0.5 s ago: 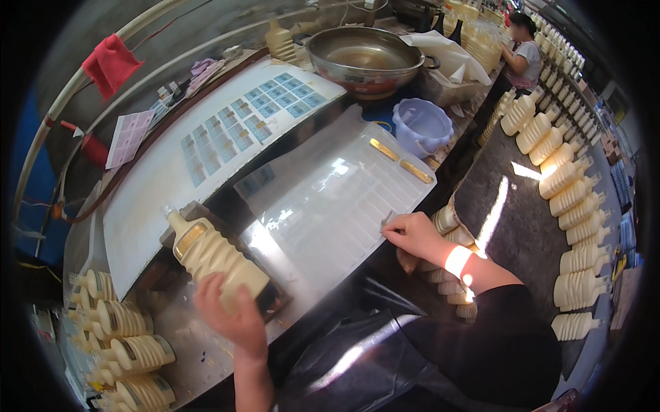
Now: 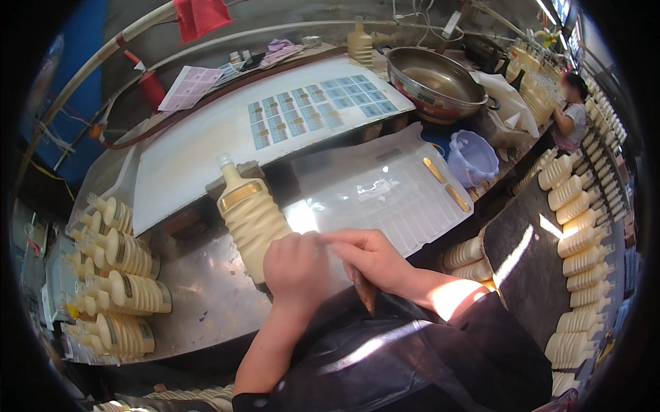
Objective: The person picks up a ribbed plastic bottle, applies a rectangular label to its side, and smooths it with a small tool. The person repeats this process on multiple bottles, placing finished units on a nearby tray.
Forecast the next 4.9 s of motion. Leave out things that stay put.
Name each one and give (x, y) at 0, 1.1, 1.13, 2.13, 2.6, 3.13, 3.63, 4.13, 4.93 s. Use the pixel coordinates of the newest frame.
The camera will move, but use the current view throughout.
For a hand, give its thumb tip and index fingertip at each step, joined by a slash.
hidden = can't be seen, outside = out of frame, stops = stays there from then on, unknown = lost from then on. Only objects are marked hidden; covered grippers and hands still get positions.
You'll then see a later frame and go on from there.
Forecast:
flat brown scraper tool: (365, 291) (333, 282) (334, 282) (331, 280) (330, 275) (332, 280) (333, 279) (292, 249) (321, 250)
left hand: (319, 246)/(314, 235) (258, 269)/(254, 272) (258, 269)/(254, 271) (261, 265)/(244, 256) stops
right hand: (333, 245)/(316, 236) (298, 252)/(306, 254) (299, 252)/(306, 253) (293, 251)/(294, 233) (294, 248)/(292, 233) (295, 250)/(293, 233) (297, 250)/(295, 232) (298, 244)/(292, 231) (322, 246)/(322, 233)

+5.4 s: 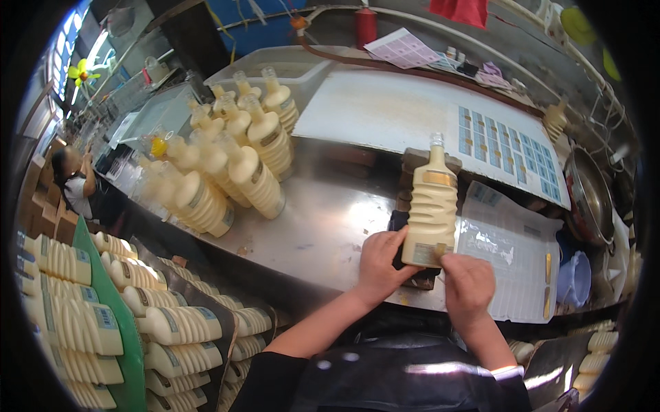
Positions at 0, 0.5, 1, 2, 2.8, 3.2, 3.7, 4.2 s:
cream ribbed bottle with gold band: (432, 211) (438, 207) (437, 209) (441, 207) (446, 204) (445, 208) (441, 206) (439, 212)
flat brown scraper tool: (451, 268) (452, 269) (454, 271) (461, 254) (437, 268) (484, 257) (452, 271) (418, 177)
left hand: (418, 263)/(408, 226) (429, 261)/(421, 225) (430, 242)/(412, 214) (422, 233)/(425, 212) (433, 235)/(431, 210) (443, 238)/(428, 211) (435, 242)/(425, 216) (424, 237)/(423, 214)
right hand: (451, 269)/(446, 260) (432, 272)/(429, 259) (461, 258)/(464, 251) (464, 248)/(471, 235) (440, 266)/(438, 259) (489, 243)/(491, 239) (452, 265)/(453, 257) (388, 135)/(399, 161)

